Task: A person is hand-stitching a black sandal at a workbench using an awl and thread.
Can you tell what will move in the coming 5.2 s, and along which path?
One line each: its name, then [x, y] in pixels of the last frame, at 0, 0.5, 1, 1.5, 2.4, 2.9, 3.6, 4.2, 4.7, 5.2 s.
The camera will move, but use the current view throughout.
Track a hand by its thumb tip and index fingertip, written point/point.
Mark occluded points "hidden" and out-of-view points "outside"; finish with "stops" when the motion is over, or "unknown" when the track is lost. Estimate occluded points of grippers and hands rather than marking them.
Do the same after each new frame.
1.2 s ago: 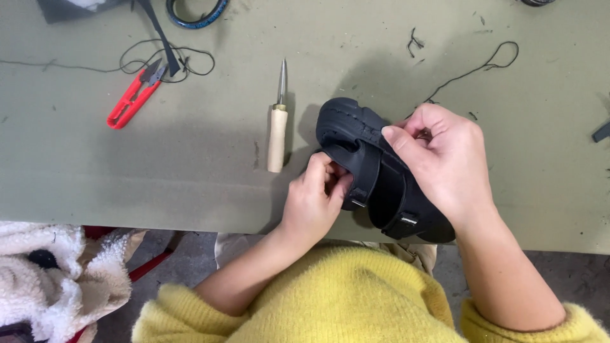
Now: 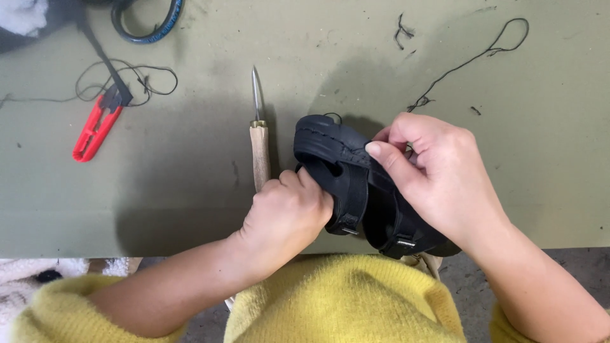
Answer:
black sandal: [367, 183] [348, 196] [344, 200] [340, 205] [341, 207] [355, 203] [444, 189] [438, 177] [414, 180] [447, 167]
black stitching thread: [462, 65] [424, 95] [419, 98] [419, 102] [289, 228] [241, 216] [542, 181] [504, 169] [471, 166] [323, 159]
left hand: [287, 199]/[301, 216] [282, 218]/[295, 229] [280, 217]/[295, 230] [284, 255]/[300, 229] [290, 241]/[303, 226] [305, 203]/[307, 184] [400, 160]/[423, 166] [386, 149]/[436, 141] [366, 162]/[394, 159] [388, 153]/[427, 125]
right hand: [375, 146]/[392, 167] [361, 169]/[389, 192] [355, 178]/[377, 204] [351, 180]/[372, 202] [351, 179]/[371, 204] [383, 167]/[392, 195] [580, 164]/[539, 187] [564, 183]/[537, 200] [532, 189]/[512, 200] [495, 222]/[489, 222]

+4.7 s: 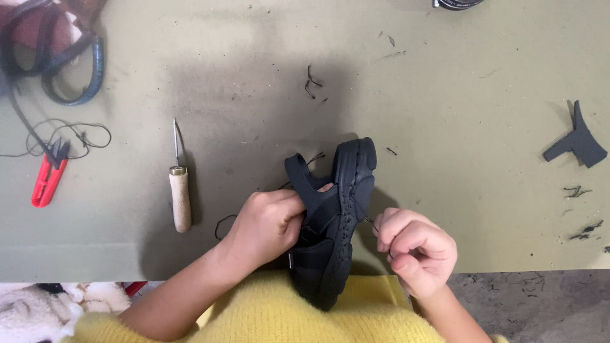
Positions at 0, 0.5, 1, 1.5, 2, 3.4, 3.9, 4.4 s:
black sandal: [332, 224] [344, 224] [361, 232] [369, 236] [361, 236] [350, 249] [346, 260] [333, 256]
black stitching thread: [370, 221] [227, 222] [297, 195] [321, 158] [272, 206] [271, 214] [197, 169] [373, 246]
left hand: [288, 207]/[314, 204] [302, 203]/[332, 181] [296, 199]/[304, 209] [315, 165]/[309, 171] [323, 170]/[318, 175] [223, 125]/[218, 121] [409, 201]/[432, 177] [342, 182]/[333, 173]
right hand: [395, 260]/[394, 260] [366, 287]/[372, 280] [377, 282]/[383, 283] [385, 267]/[409, 283] [373, 268]/[396, 285] [360, 287]/[372, 292] [362, 287]/[376, 293] [433, 292]/[434, 288]

